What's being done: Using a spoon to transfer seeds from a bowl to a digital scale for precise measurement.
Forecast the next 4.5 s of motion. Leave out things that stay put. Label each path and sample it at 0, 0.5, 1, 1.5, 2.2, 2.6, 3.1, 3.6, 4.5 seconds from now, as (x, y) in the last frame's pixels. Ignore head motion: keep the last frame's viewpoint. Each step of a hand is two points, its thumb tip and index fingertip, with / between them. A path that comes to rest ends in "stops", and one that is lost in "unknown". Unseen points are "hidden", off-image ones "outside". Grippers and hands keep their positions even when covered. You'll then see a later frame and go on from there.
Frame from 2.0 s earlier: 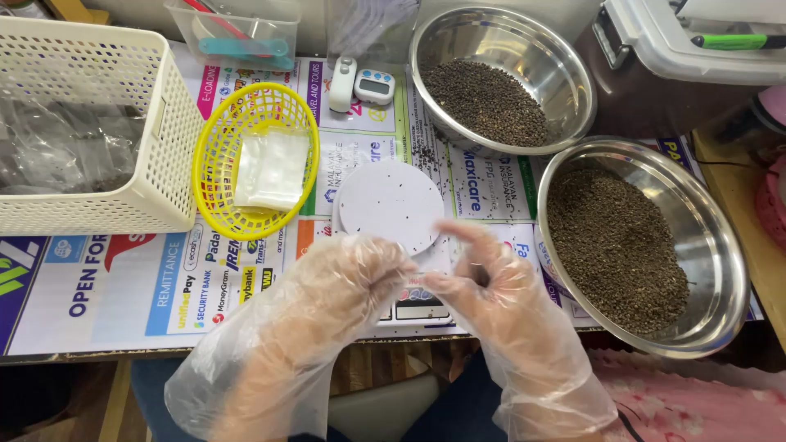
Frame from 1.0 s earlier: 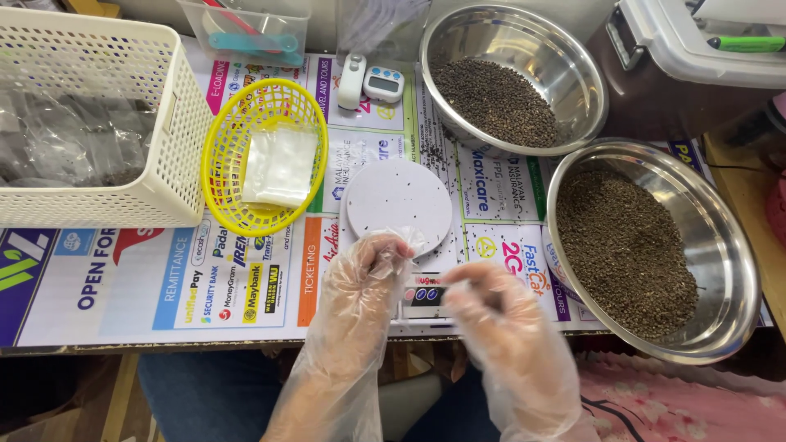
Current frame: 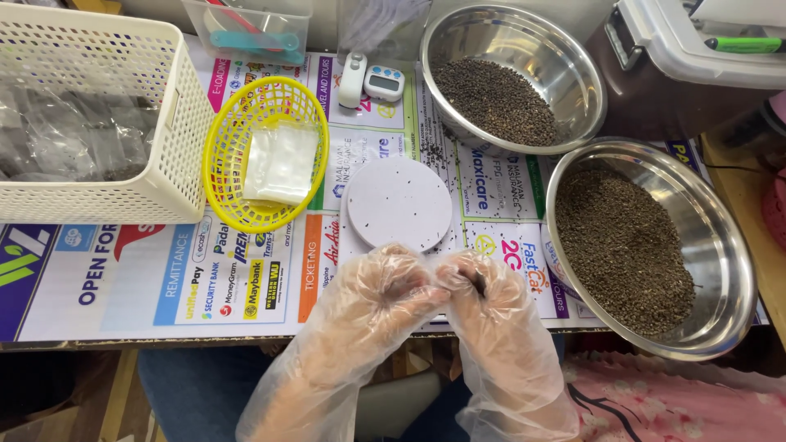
metal spoon: hidden (529, 320) (544, 283) (508, 276) (486, 234) (478, 231) (486, 226) (510, 225) (633, 216)
small clear plastic bag: (435, 280) (416, 263) (422, 272) (415, 278) (390, 249) (426, 237) (410, 232) (401, 231) (409, 206)
left hand: (442, 291)/(427, 307) (397, 255)/(394, 282) (401, 267)/(400, 289) (431, 303)/(431, 264) (360, 203)/(397, 205) (440, 240)/(437, 166) (446, 233)/(418, 197) (431, 234)/(406, 208) (422, 220)/(398, 194)
right hand: (442, 290)/(430, 282) (627, 289)/(558, 291) (691, 312)/(651, 298) (607, 262)/(576, 267) (519, 215)/(480, 206) (493, 211)/(473, 201) (514, 210)/(500, 211) (594, 217)/(575, 209) (672, 208)/(661, 208)

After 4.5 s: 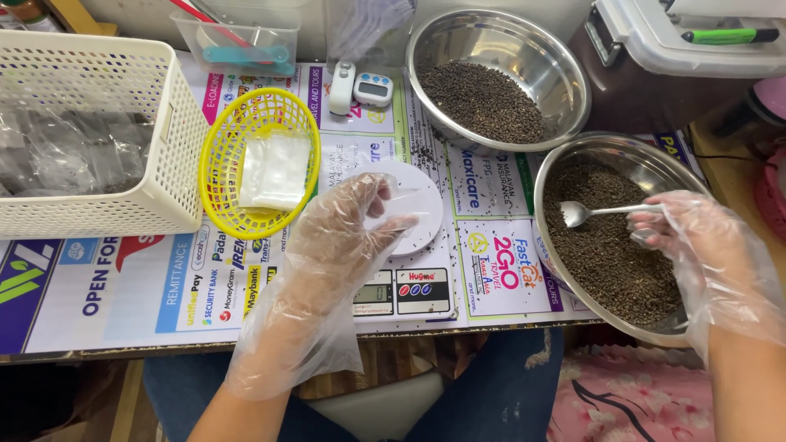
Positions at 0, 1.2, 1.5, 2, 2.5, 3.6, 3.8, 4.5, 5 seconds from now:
metal spoon: (624, 210) (625, 214) (631, 211) (641, 198) (590, 169) (590, 209) (572, 271) (552, 272) (540, 273)
small clear plastic bag: (399, 209) (394, 201) (396, 202) (404, 204) (407, 202) (398, 213) (395, 229) (409, 242) (401, 251)
left hand: (412, 222)/(388, 197) (405, 211)/(385, 182) (409, 211)/(385, 196) (413, 216)/(395, 194) (419, 215)/(398, 202) (404, 215)/(400, 202) (412, 233)/(384, 232) (431, 258)/(398, 210) (423, 250)/(399, 255)
right hand: (662, 200)/(651, 201) (680, 204)/(668, 207) (686, 204)/(674, 206) (698, 193)/(685, 197) (648, 156)/(639, 162) (701, 198)/(683, 204) (712, 228)/(647, 218) (406, 228)/(416, 256) (718, 234)/(674, 258)

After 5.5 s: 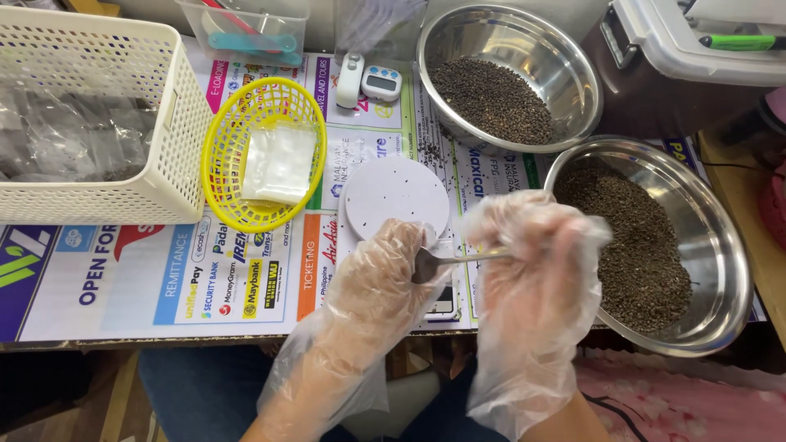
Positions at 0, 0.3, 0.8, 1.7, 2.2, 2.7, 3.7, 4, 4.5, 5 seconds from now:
metal spoon: (473, 258) (475, 232) (480, 236) (534, 233) (506, 242) (663, 195) (645, 224) (633, 230) stops
small clear plastic bag: (419, 259) (422, 237) (425, 232) (415, 230) (427, 241) (412, 231) (414, 225) (415, 223) (405, 220) (405, 221)
left hand: (446, 264)/(425, 244) (444, 235)/(412, 200) (442, 246)/(431, 199) (441, 237)/(405, 225) (458, 255)/(435, 215) (441, 249)/(410, 228) (431, 239)/(408, 217) (431, 239)/(407, 219) (425, 237)/(398, 219) (423, 237)/(398, 220)
right hand: (579, 232)/(529, 236) (498, 223)/(454, 211) (504, 230)/(477, 208) (612, 224)/(588, 221) (551, 243)/(535, 238) (744, 185)/(707, 204) (695, 219)/(686, 221) (672, 222)/(662, 222) (692, 225)/(680, 225) (698, 224)/(683, 224)

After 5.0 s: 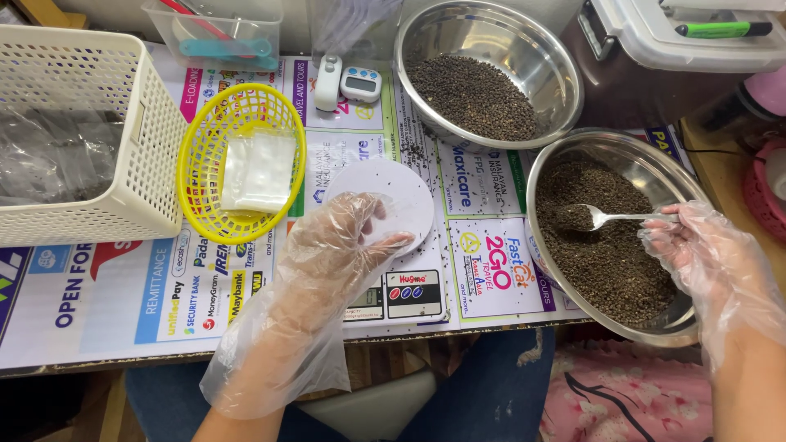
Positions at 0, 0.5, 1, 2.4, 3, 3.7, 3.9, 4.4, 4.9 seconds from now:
metal spoon: (624, 217) (635, 199) (546, 168) (459, 157) (471, 169) (659, 181) (617, 215) (609, 211) (616, 189)
small clear plastic bag: (388, 223) (393, 219) (408, 210) (387, 192) (391, 203) (390, 210) stops
left hand: (407, 239)/(381, 223) (411, 235)/(384, 216) (424, 230)/(399, 183) (418, 220)/(389, 141) (405, 213)/(398, 159) (396, 222)/(391, 177) (393, 223)/(385, 175) (397, 225)/(388, 178) (396, 226)/(387, 181)
right hand: (684, 212)/(669, 213) (689, 193)/(674, 194) (604, 151)/(590, 155) (491, 137)/(478, 154) (517, 139)/(505, 149) (703, 166)/(690, 178) (660, 194)/(649, 202) (661, 200)/(650, 204) (678, 175)/(665, 182)

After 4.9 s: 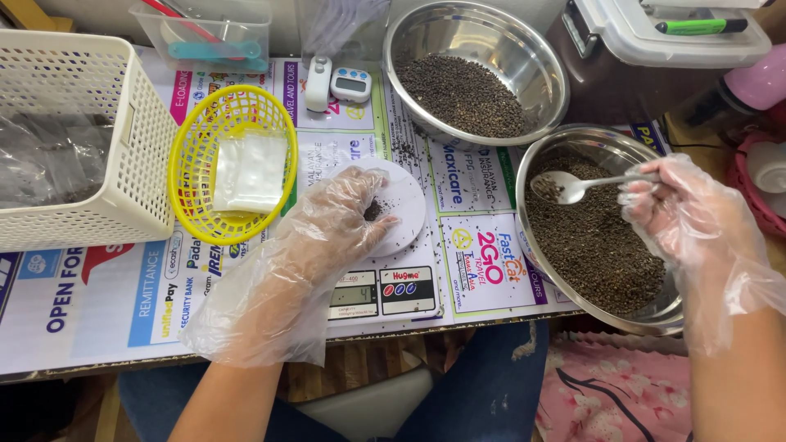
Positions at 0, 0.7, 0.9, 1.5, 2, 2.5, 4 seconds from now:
metal spoon: (602, 182) (449, 166) (453, 168) (499, 185) (521, 185) (493, 186) (462, 175)
left hand: (388, 223)/(379, 179) (388, 219)/(376, 174) (385, 225)/(366, 164) (289, 230)/(290, 212) (260, 227)/(259, 218) (371, 236)/(351, 194) (383, 216)/(378, 179)
right hand: (661, 167)/(649, 174) (490, 126)/(478, 147) (480, 139)/(473, 155) (549, 164)/(537, 173) (575, 167)/(558, 177) (540, 166)/(531, 174) (520, 144)/(506, 161)

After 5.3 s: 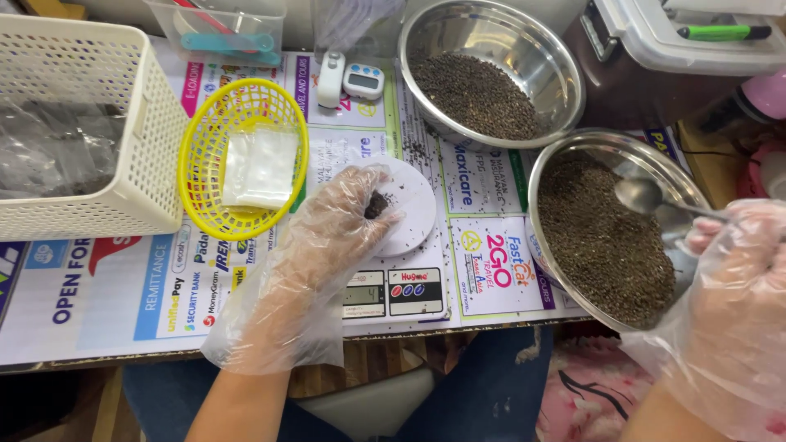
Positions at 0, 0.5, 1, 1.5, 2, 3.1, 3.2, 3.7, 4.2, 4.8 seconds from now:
metal spoon: (690, 209) (507, 187) (497, 191) (521, 188) (509, 186) hidden hidden hidden hidden hidden
small clear plastic bag: (384, 203) (388, 206) (387, 213) (387, 213) (387, 213) (375, 202) (375, 203) (396, 232) (411, 238) (416, 246)
left hand: (394, 217)/(384, 175) (393, 221)/(384, 178) (331, 205)/(316, 173) (233, 214)/(235, 212) (363, 227)/(352, 197) (371, 221)/(382, 183) (381, 217)/(395, 192) (398, 196)/(419, 195) (423, 237)/(440, 246) (443, 241)/(445, 260)
right hand: (715, 214)/(718, 227) (593, 180)/(565, 178) (551, 166)/(539, 179) (584, 171)/(563, 176) (573, 167)/(555, 174) (407, 192)/(394, 156) (380, 197)/(370, 173) (401, 189)/(389, 195) (415, 190)/(415, 198) (418, 196)/(412, 207)

